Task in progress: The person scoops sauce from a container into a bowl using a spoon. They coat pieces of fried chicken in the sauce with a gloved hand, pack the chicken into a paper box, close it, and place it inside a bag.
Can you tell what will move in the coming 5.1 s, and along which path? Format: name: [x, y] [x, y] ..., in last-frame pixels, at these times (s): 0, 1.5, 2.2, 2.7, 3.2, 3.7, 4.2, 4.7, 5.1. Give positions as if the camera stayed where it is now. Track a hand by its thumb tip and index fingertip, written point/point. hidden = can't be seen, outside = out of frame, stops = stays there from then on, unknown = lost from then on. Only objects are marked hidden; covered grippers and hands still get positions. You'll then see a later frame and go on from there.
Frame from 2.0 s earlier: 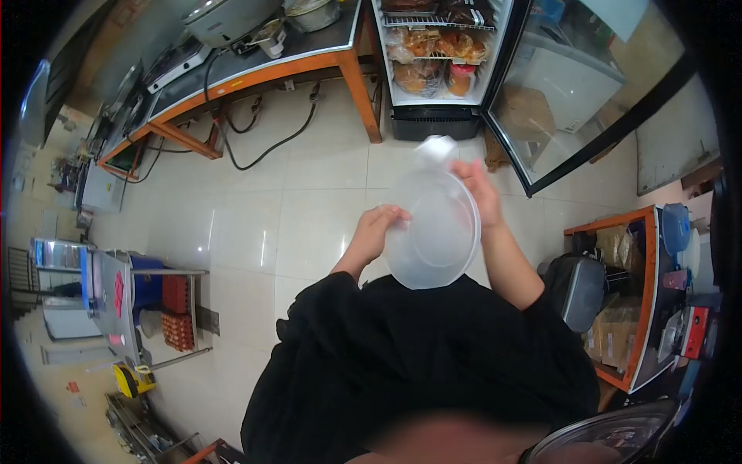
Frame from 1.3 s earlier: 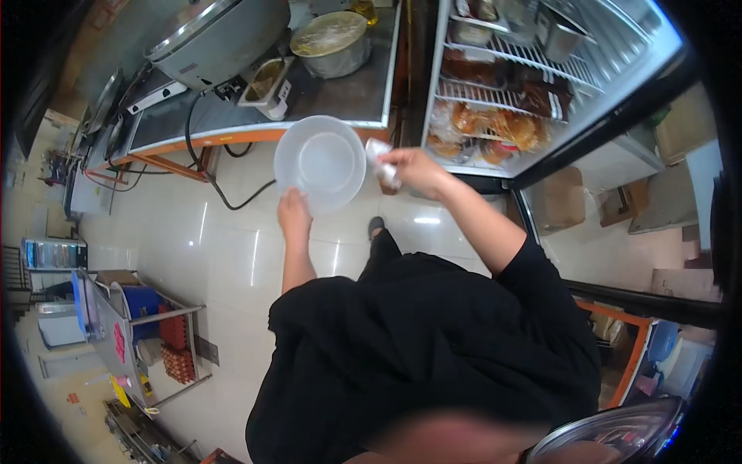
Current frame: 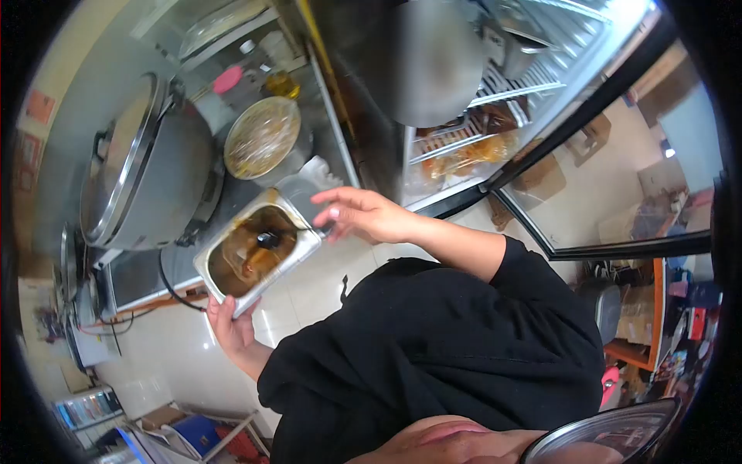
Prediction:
steel pan of brown sauce: [257, 252] [537, 25] [529, 26] stops
steel pan of red sauce: hidden [534, 52] [566, 104] [559, 141] [532, 188] [448, 227] [360, 254] [298, 262] [285, 261]
steel pan lid: hidden [532, 28] [569, 71] [586, 33] [550, 22] [534, 20] stops
black sauce spoon: hidden hidden hidden [548, 152] [548, 152] [548, 152] [444, 198] [313, 255] [314, 265]
left hand: [228, 298]/[221, 273] [520, 50]/[519, 45] [555, 116]/[550, 102] [539, 180]/[537, 168] [502, 224]/[497, 220] [407, 260]/[406, 252] [331, 287]/[328, 286] [277, 310]/[274, 307] [273, 314]/[269, 314]
right hand: [332, 213]/[316, 202] [580, 48]/[574, 48] [611, 99]/[609, 91] [612, 60]/[607, 49] [581, 54]/[563, 27] [549, 123]/[549, 104] [349, 285]/[342, 272] [321, 271]/[327, 261] [301, 283]/[304, 270]

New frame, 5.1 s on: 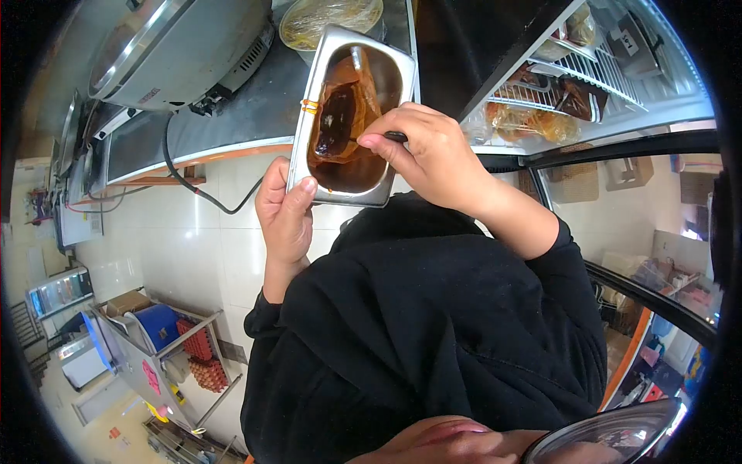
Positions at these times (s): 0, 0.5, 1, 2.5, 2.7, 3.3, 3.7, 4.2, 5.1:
steel pan of red sauce: [352, 116] [310, 117] [277, 124] [285, 108] [293, 105] [301, 105] [272, 116] [269, 124] [331, 128]
black sauce spoon: [383, 137] [356, 112] [351, 86] [385, 68] [363, 72] [339, 97] [368, 76] [362, 107] [357, 130]
left hand: [306, 182]/[299, 181] [279, 172]/[277, 171] [256, 162]/[257, 162] [265, 137]/[267, 137] [271, 136]/[272, 132] [273, 134]/[277, 130] [248, 144]/[253, 144] [243, 155]/[246, 154] [279, 166]/[281, 164]
right hand: [369, 148]/[376, 135] [397, 80]/[384, 93] [408, 56]/[393, 67] [428, 59]/[416, 63] [415, 53]/[402, 59] [356, 73]/[349, 86] [406, 61]/[395, 69] [384, 118]/[381, 116] [473, 39]/[426, 38]

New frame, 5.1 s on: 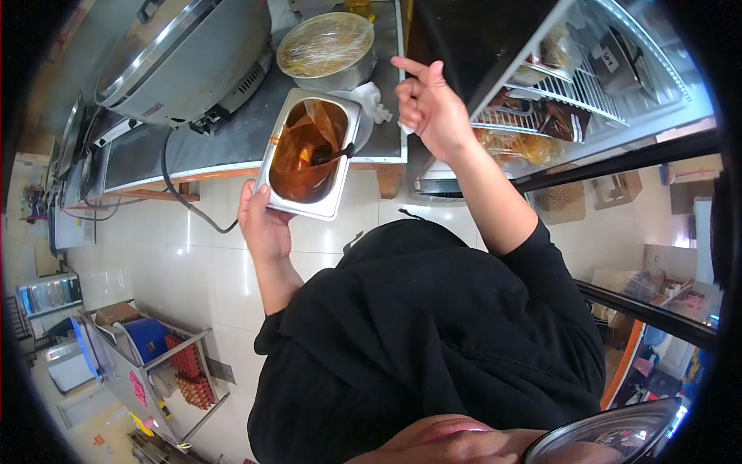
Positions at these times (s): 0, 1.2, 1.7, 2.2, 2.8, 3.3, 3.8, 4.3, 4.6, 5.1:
translucent plastic bowl: [359, 122] [359, 122] [359, 122] [359, 122] [322, 124] [389, 205] [433, 332] [460, 389] [462, 403] [445, 439]
steel pan of red sauce: [308, 153] [621, 74] [599, 59] [599, 59] [599, 59] [599, 59] [599, 59] hidden hidden hidden
glass fridge door: [626, 226] [626, 226] [626, 226] [626, 226] [626, 226] [626, 226] [626, 226] [610, 196] [538, 135] [580, 147]
left hand: [262, 186]/[264, 185] [618, 83]/[616, 81] [599, 80]/[594, 87] [571, 235]/[585, 209] [254, 147]/[258, 146] [353, 112]/[354, 94] [363, 148]/[351, 115] [536, 310]/[545, 305] [533, 178]/[545, 142] [556, 328]/[577, 303]
right hand: [433, 65]/[393, 67] [671, 341]/[672, 334] [673, 336]/[668, 322] [633, 273]/[629, 233] [355, 129]/[359, 133] [427, 225]/[424, 224] [446, 356]/[441, 348] [458, 410]/[457, 400] [449, 421]/[449, 412] [424, 448]/[427, 442]

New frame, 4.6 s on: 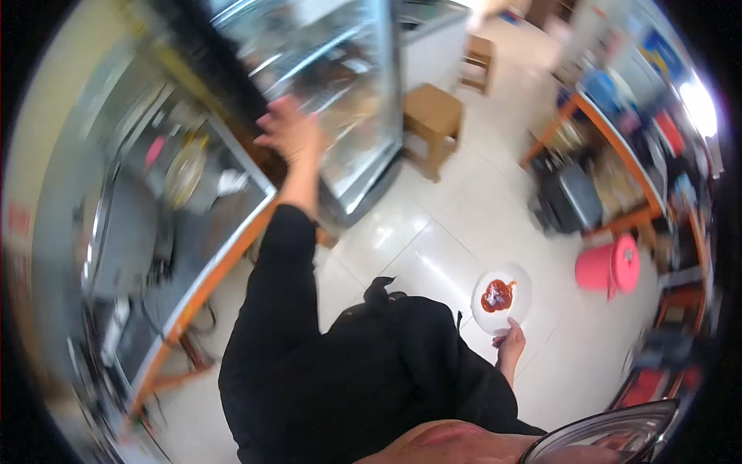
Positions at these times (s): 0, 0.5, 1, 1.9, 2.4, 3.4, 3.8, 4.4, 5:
translucent plastic bowl: [501, 298] [541, 341] [513, 354] [197, 367] [145, 349] [141, 362] [162, 386] outside outside
glass fridge door: [325, 93] [323, 67] [293, 141] stops
left hand: [315, 117]/[283, 97] [442, 154]/[433, 123] [417, 445]/[428, 441] [148, 426]/[151, 426] [134, 382]/[138, 384] [123, 351]/[131, 356] [166, 383]/[169, 388] [220, 374]/[219, 374] [456, 415]/[455, 406]
right hand: [515, 324]/[508, 318] [539, 369]/[536, 361] [523, 372]/[518, 365] [205, 364]/[206, 362] [145, 344]/[147, 342] [143, 370]/[149, 367] [169, 399]/[173, 393] outside outside

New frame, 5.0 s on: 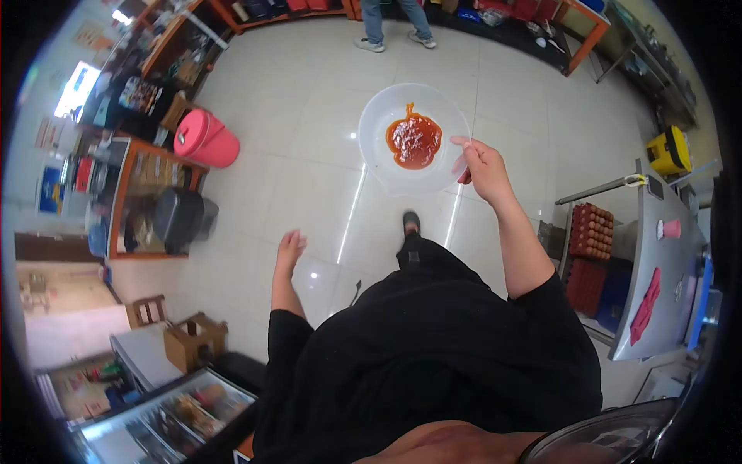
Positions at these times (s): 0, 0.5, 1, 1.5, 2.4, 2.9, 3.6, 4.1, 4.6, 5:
translucent plastic bowl: [414, 139] [301, 89] [288, 6] outside outside outside outside stops
left hand: [298, 231]/[299, 232] [264, 96]/[287, 100] [262, 7]/[276, 12] outside outside outside outside outside outside outside
right hand: [466, 146]/[451, 143] [328, 66]/[328, 74] [359, 26]/[360, 32] [340, 19]/[339, 32] outside outside outside outside outside outside

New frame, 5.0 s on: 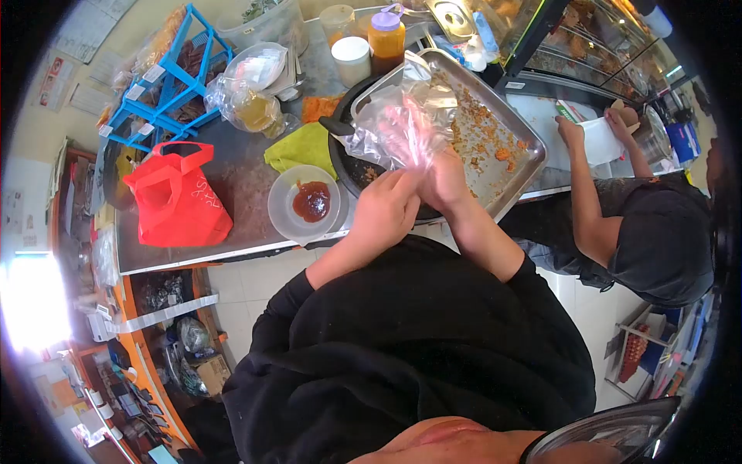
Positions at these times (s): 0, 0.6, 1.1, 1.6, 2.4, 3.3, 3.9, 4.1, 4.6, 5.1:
translucent plastic bowl: [305, 203] [305, 203] [305, 203] [305, 203] [305, 203] [291, 208] [284, 210] [279, 210] stops
fried chicken pieces: [405, 131] [405, 131] [405, 131] [405, 131] [331, 159] [315, 212] stops
fried chicken pieces: [399, 103] [399, 103] [399, 103] [399, 103] [399, 103] [388, 110] [301, 181] [295, 191] stops
left hand: [411, 191]/[418, 180] [441, 216]/[444, 207] [456, 226]/[472, 216] [333, 227]/[334, 212] [290, 243]/[285, 237] [297, 243]/[296, 230] [289, 224]/[287, 213] [289, 225]/[289, 211] [292, 221]/[295, 211] [292, 220]/[295, 208]
right hand: [429, 128]/[408, 103] [488, 122]/[427, 100] [468, 91]/[488, 61] [427, 149]/[434, 134] [332, 167]/[340, 158] [389, 113]/[392, 98] [294, 193]/[306, 174] [322, 201]/[325, 193] [316, 205]/[333, 199] [316, 203]/[324, 192]

